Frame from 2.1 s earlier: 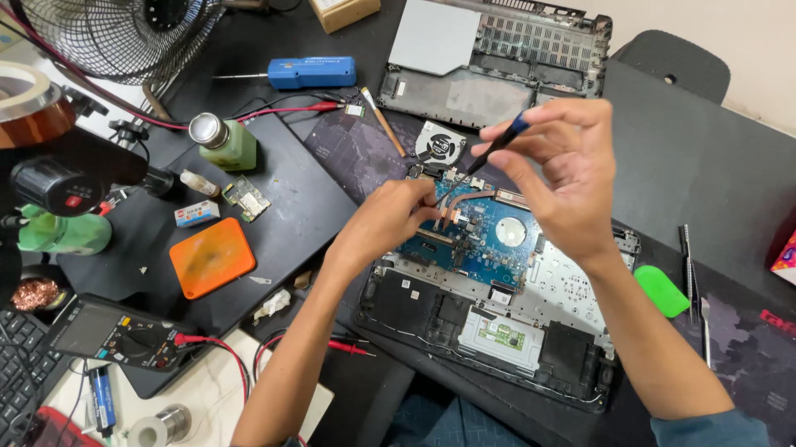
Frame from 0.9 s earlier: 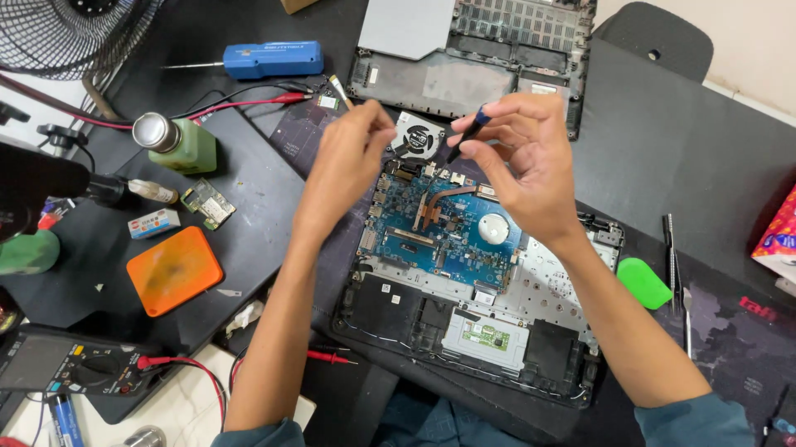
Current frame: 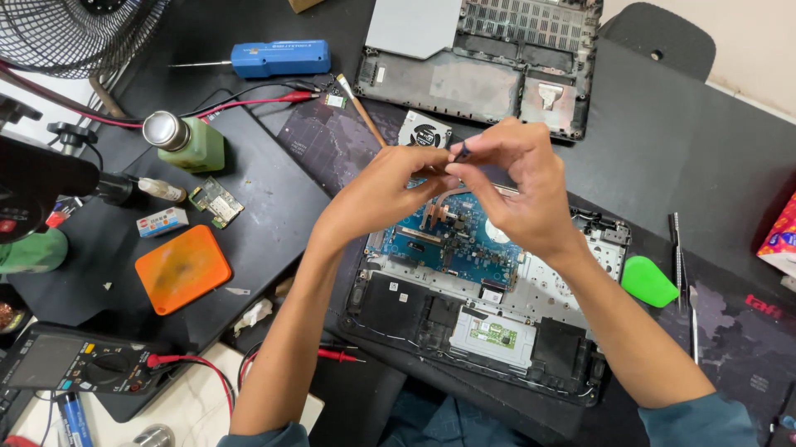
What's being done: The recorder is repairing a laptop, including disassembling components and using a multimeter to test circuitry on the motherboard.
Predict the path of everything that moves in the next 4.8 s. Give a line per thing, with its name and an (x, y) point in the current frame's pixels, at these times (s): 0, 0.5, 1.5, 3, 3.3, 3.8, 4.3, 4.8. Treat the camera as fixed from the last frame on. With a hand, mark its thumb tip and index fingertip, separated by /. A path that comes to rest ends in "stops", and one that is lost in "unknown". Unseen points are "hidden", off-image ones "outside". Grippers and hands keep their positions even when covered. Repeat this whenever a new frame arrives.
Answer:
black and blue precision screwdriver: (458, 156) (450, 135) (452, 131) (446, 136) (445, 140) stops
left hand: (448, 184)/(454, 167) (447, 162)/(453, 115) (446, 166)/(451, 121) (420, 193)/(422, 185) stops
right hand: (457, 171)/(483, 141) (449, 138)/(470, 114) (456, 142)/(471, 119) (455, 138)/(474, 97) (453, 140)/(471, 101) (457, 140)/(475, 102) stops

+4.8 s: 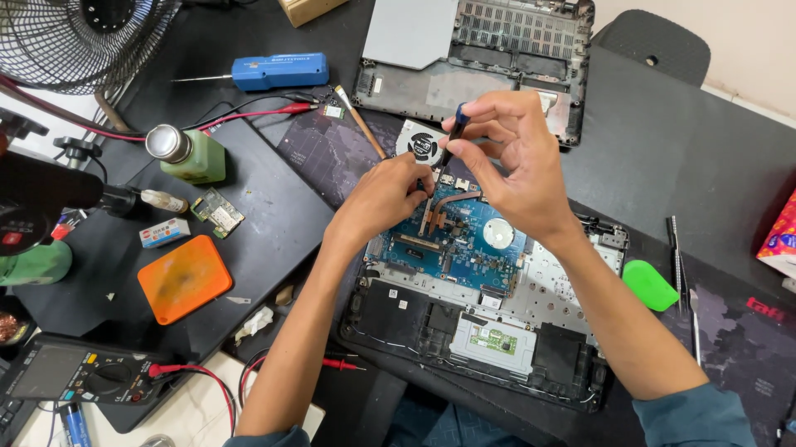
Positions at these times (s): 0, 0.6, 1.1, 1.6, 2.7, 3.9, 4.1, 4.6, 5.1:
black and blue precision screwdriver: (449, 149) (456, 154) (450, 148) (509, 134) (504, 172) (537, 156) stops
copper heat pipe and heatsink: (464, 196) (464, 196) (464, 196) (464, 196) (464, 196) (470, 166) (474, 102) (458, 91) (457, 86)
left hand: (424, 196)/(425, 189) (422, 196)/(425, 190) (427, 203)/(424, 190) (429, 188)/(425, 186) (324, 127)/(319, 126) (403, 168)/(404, 160) (397, 164)/(402, 157) (398, 167)/(403, 159) (398, 174)/(405, 158)
right hand: (456, 148)/(475, 111) (447, 165)/(482, 139) (449, 158)/(479, 120) (488, 138)/(484, 119) (492, 170)/(489, 158) (491, 183)/(497, 164) (494, 114)/(501, 100) (493, 111)/(495, 89) (492, 273)/(485, 255)

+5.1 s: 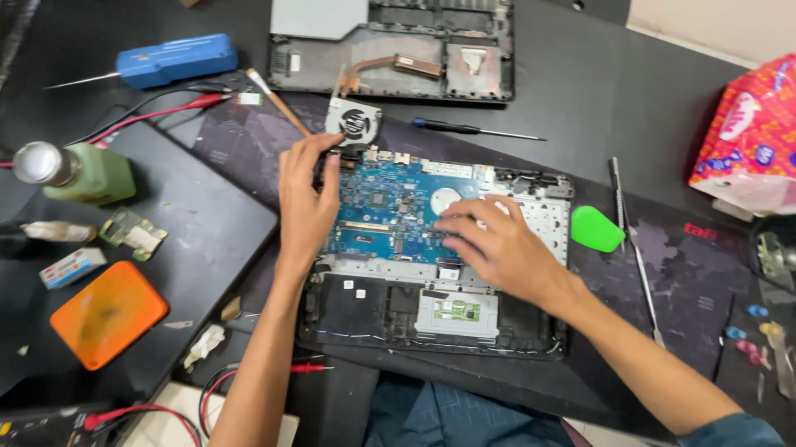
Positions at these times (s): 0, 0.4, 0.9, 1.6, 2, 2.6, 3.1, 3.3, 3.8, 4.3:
flat-ended metal spudger: (644, 279) (659, 274) (670, 270) (554, 231) (363, 121) (343, 155) (342, 89) (339, 107) (345, 91) (364, 44)
open laptop chassis with blue motherboard: (438, 252) (444, 250) (455, 247) (450, 249) stops
left hand: (333, 157)/(338, 138) (340, 159)/(345, 143) (346, 170)/(350, 158) (329, 180)/(335, 165) (331, 182)/(339, 164) (334, 181)/(330, 166) (337, 178)/(336, 167) (338, 178)/(336, 166) (337, 180)/(336, 169) (336, 179)/(333, 163)
right hand: (450, 248)/(440, 231) (576, 233)/(575, 213) (648, 228)/(655, 207) (513, 203)/(495, 186) (368, 159)/(365, 151) (362, 170)/(359, 159) (355, 136)/(357, 118) (353, 147)/(354, 133) (355, 134)/(356, 121) (381, 85)/(378, 72)

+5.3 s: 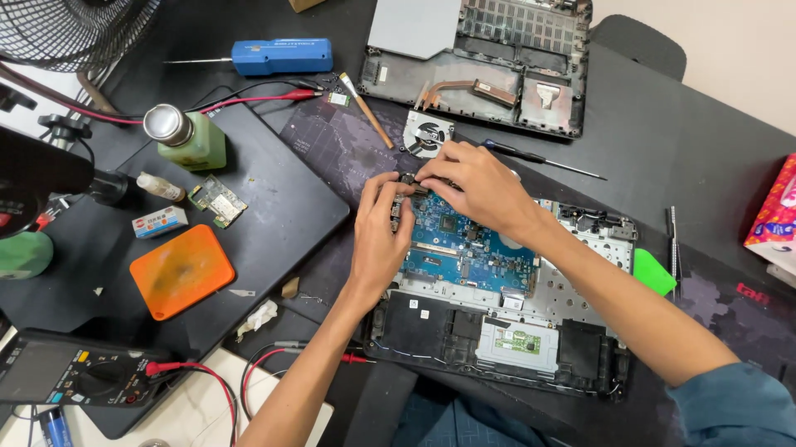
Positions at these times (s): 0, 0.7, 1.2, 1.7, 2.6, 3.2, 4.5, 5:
metal tweezers: (673, 250) (673, 250) (673, 250) (673, 250) (673, 250) (673, 250) (685, 250) (602, 273)
left hand: (408, 201)/(408, 189) (406, 200)/(407, 184) (407, 202)/(407, 187) (405, 211)/(416, 191) (409, 230)/(406, 201) (393, 241)/(397, 211) (518, 310)/(538, 296) (496, 306)/(502, 286)
right hand: (426, 186)/(422, 177) (423, 197)/(424, 188) (426, 197)/(428, 186) (437, 176)/(435, 174) (637, 307)/(647, 278) (652, 280)/(651, 254) (702, 283)/(716, 268) (587, 295)/(605, 271)

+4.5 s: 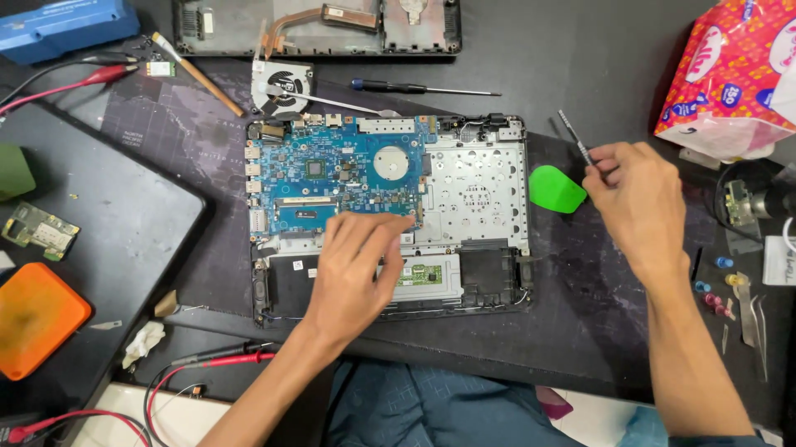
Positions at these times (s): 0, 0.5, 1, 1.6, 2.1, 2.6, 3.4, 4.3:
metal tweezers: (578, 143) (488, 184) (466, 219) (460, 223) (459, 219) (475, 238) (481, 226) (472, 229)
left hand: (395, 241)/(407, 222) (379, 243)/(378, 221) (381, 251)/(381, 228) (378, 246)/(378, 222) (377, 249)/(381, 225) (380, 252)/(381, 224) stops
right hand: (589, 172)/(598, 153) (461, 210)/(474, 181) (441, 228)/(436, 216) (440, 230)/(442, 219) (437, 231)/(436, 219) (471, 224)/(448, 206) (466, 249)/(450, 225) (468, 251)/(434, 231)

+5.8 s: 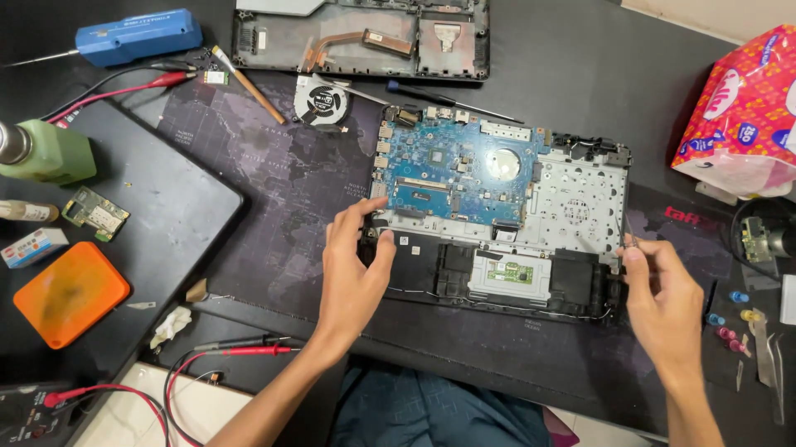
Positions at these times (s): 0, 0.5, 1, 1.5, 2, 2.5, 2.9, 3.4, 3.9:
metal tweezers: (627, 242) (478, 245) (411, 229) (420, 225) (416, 216) (414, 215) (433, 214) (450, 273) (439, 275)
open laptop chassis with blue motherboard: (496, 211) (490, 212) (479, 212) (480, 208) (479, 210) (480, 212) (481, 215) (481, 221) (485, 227)
left hand: (388, 235)/(382, 199) (362, 231)/(363, 216) (364, 231)/(369, 214) (364, 230)/(368, 215) (371, 228)/(367, 218) (372, 228)/(368, 218) (357, 225)/(359, 219) (354, 267)/(358, 237) (357, 286)/(363, 244)
right hand: (634, 249)/(628, 245) (450, 263)/(452, 257) (394, 234)/(387, 213) (397, 234)/(388, 214) (386, 232)/(383, 220) (385, 225)/(387, 222) (402, 232)/(403, 225) (452, 276)/(445, 258) (419, 286)/(402, 274)

